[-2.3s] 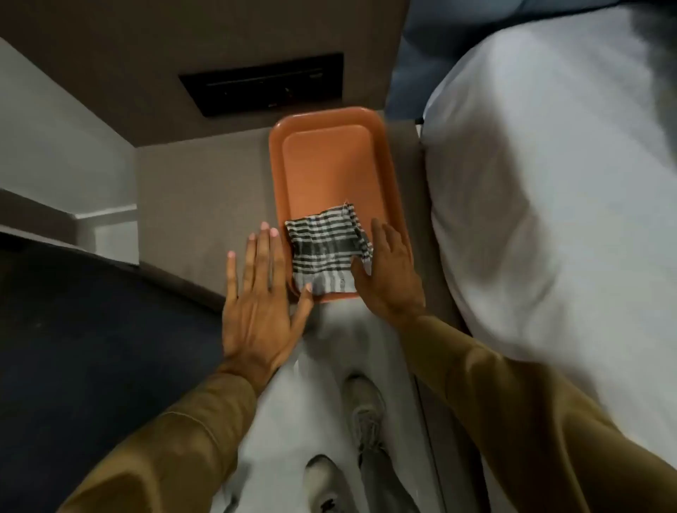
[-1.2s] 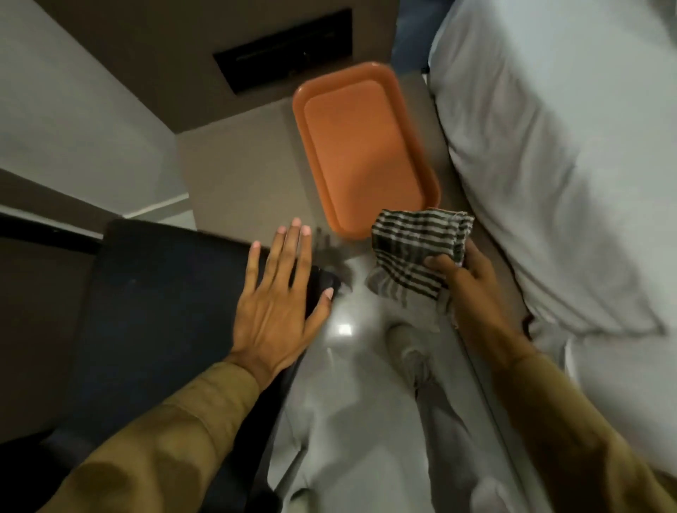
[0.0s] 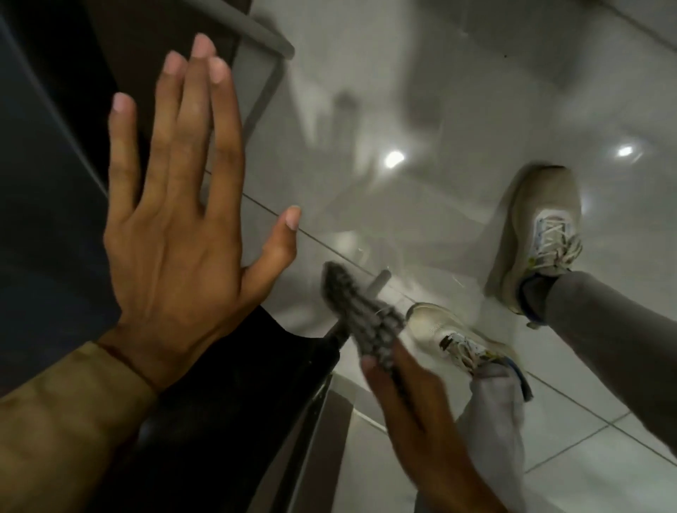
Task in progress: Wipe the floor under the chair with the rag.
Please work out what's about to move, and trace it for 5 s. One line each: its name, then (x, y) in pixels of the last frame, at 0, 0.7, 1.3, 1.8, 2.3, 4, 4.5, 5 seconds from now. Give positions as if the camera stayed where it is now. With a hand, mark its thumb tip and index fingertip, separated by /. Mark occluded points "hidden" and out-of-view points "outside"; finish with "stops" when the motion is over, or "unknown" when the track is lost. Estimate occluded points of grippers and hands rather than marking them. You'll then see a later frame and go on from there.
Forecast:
black and white checkered rag: (363, 312) (334, 320) (339, 326) (357, 292) (361, 272) (349, 303) (323, 319) (385, 106)
left hand: (282, 194)/(201, 75) (278, 185)/(183, 64) (271, 189)/(183, 70) (274, 189)/(187, 70) (277, 192)/(195, 80) (279, 189)/(198, 75) (270, 189)/(188, 71) outside
right hand: (372, 356)/(352, 334) (352, 333)/(345, 303) (356, 362)/(357, 312) (365, 294)/(377, 282) (376, 276)/(357, 273) (357, 303)/(358, 288) (330, 346)/(323, 327) (423, 99)/(410, 97)

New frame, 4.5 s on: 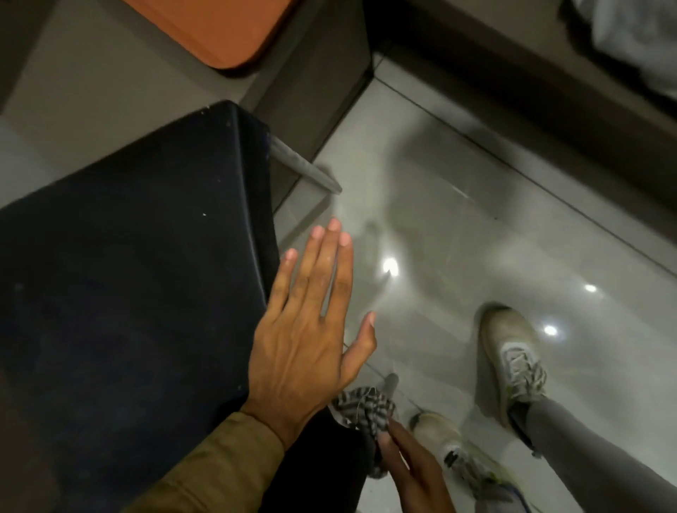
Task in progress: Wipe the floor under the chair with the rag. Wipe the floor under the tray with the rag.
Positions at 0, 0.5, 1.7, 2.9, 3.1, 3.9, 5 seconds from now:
black and white checkered rag: (365, 410) (429, 256) (282, 115) (311, 161) (275, 126) (265, 81) (312, 152)
left hand: (364, 303)/(336, 233) (257, 88)/(192, 18) (257, 78)/(223, 41) (261, 80)/(223, 45) (261, 74)/(223, 40) (267, 73)/(226, 43) (264, 90)/(228, 49)
right hand: (369, 438)/(371, 416) (456, 254)/(442, 248) (282, 119)/(287, 124) (319, 153)/(309, 167) (288, 124)/(283, 135) (276, 98)/(263, 81) (321, 147)/(317, 161)

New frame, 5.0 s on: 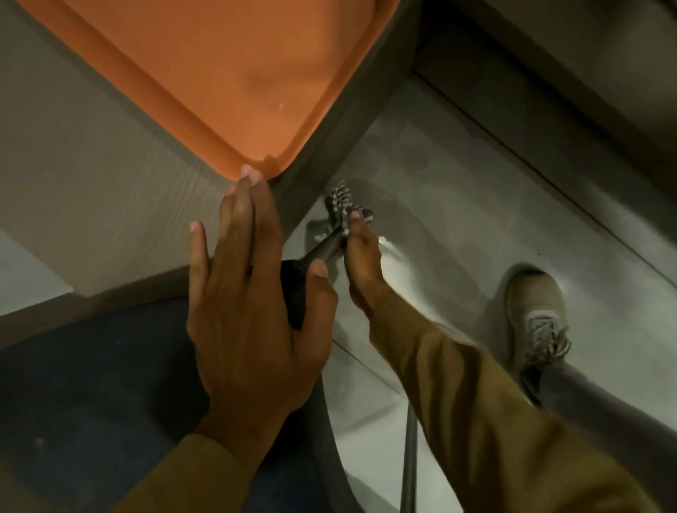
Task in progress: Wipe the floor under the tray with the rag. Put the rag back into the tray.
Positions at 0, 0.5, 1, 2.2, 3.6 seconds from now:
black and white checkered rag: (341, 206) (352, 210) (319, 224) (338, 207) (215, 11)
left hand: (311, 261)/(252, 184) (307, 261)/(248, 185) (311, 256)/(252, 181) (304, 257)/(244, 176) (211, 84)/(169, 29)
right hand: (353, 208)/(344, 209) (361, 219)/(348, 215) (331, 246)/(334, 216) (347, 215)/(346, 207) outside

